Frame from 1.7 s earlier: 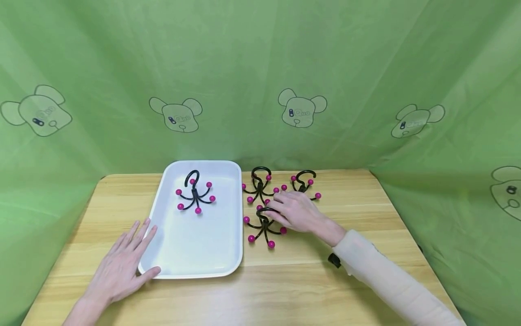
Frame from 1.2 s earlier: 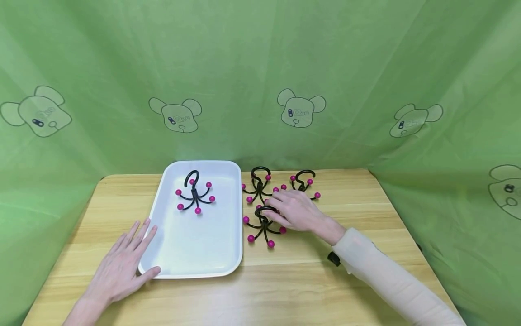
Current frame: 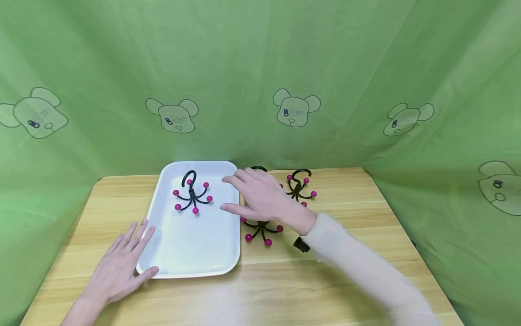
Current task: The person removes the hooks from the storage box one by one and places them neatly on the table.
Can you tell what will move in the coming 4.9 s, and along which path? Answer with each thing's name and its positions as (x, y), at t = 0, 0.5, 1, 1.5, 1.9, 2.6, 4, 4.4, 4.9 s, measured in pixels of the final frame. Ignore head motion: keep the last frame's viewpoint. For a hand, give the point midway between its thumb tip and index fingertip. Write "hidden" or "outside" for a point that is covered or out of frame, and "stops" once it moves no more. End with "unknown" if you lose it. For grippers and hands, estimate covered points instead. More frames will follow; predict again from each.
right hand: (237, 192) (214, 183) (201, 179) stops

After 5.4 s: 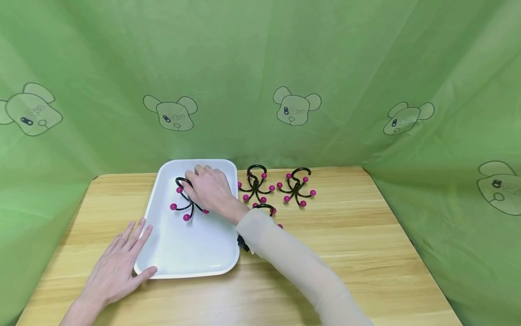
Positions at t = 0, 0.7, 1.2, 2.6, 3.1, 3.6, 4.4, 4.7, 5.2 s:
black multi-prong hook with pink ball tips: (190, 201) (191, 207) (198, 211) (259, 217) (278, 216) (291, 220) (305, 222) stops
right hand: (201, 181) (201, 186) (209, 191) (275, 192) (297, 194) (311, 198) (324, 203) stops

